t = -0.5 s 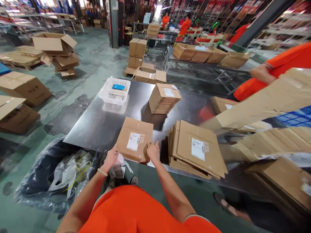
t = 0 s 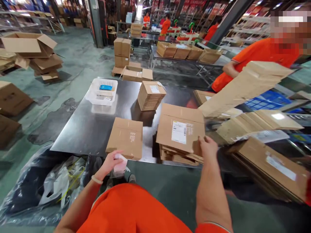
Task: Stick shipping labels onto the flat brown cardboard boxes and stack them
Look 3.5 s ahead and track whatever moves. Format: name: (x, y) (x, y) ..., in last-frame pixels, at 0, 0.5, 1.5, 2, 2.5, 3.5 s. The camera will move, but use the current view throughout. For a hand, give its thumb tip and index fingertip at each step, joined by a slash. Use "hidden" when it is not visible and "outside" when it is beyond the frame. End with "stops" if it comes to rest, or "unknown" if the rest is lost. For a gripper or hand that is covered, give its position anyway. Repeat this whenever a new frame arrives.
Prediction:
strip of white shipping labels: (120, 164) (108, 165) (121, 159) (111, 168) (119, 165) (119, 160)
flat brown cardboard box: (181, 129) (189, 137) (189, 137) (189, 137) (189, 137) hidden
flat brown cardboard box: (125, 137) (125, 137) (125, 137) (125, 137) (169, 129) (187, 137)
left hand: (123, 159)/(124, 152) (103, 154)/(103, 153) (124, 166)/(124, 165) (111, 154)/(110, 148) (123, 157)/(123, 155) (121, 158)/(119, 152)
right hand: (198, 135)/(197, 138) (113, 170)/(116, 168) (130, 132)/(129, 133) (132, 137)/(137, 131) (187, 136)/(187, 136) (121, 154)/(121, 151)

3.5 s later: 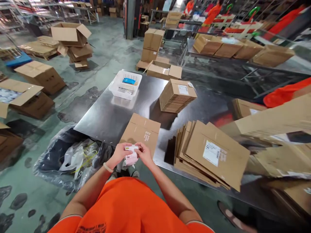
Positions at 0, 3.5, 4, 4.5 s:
strip of white shipping labels: (131, 155) (123, 161) (125, 160) (134, 152)
flat brown cardboard box: hidden (139, 134) (145, 137) (220, 153)
left hand: (134, 153)/(132, 147) (122, 156)/(122, 160) (128, 148)/(128, 143) (138, 148)/(137, 137)
right hand: (134, 149)/(134, 147) (132, 136)/(137, 127) (159, 143)/(162, 141) (190, 147)/(196, 142)

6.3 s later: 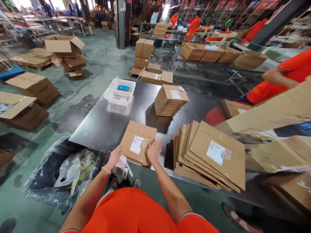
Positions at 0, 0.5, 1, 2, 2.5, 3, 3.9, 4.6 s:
strip of white shipping labels: (121, 166) (129, 166) (129, 157) (130, 161) (130, 161) (121, 166) (133, 161) (129, 163)
flat brown cardboard box: (138, 143) (188, 138) (212, 155) (212, 155) (212, 155) (212, 155) hidden hidden
flat brown cardboard box: hidden (137, 142) (137, 142) (137, 142) (137, 142) (137, 143) (219, 155) (219, 155)
left hand: (123, 153)/(122, 148) (134, 160)/(133, 158) (130, 147)/(127, 144) (132, 161)/(131, 155) (132, 170)/(129, 171) (122, 154)/(121, 149) (134, 163)/(134, 154) (132, 161)/(131, 155)
right hand: (148, 145)/(153, 141) (210, 150)/(209, 150) unknown

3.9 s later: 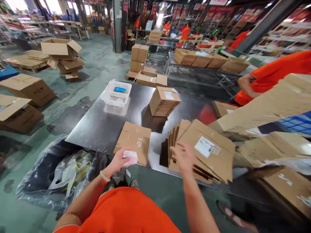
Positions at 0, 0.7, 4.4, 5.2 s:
strip of white shipping labels: (130, 158) (126, 161) (118, 168) (128, 159)
flat brown cardboard box: hidden hidden (133, 142) (193, 134)
left hand: (130, 159)/(131, 151) (129, 159)/(127, 154) (119, 162)/(119, 163) (131, 158)/(132, 151)

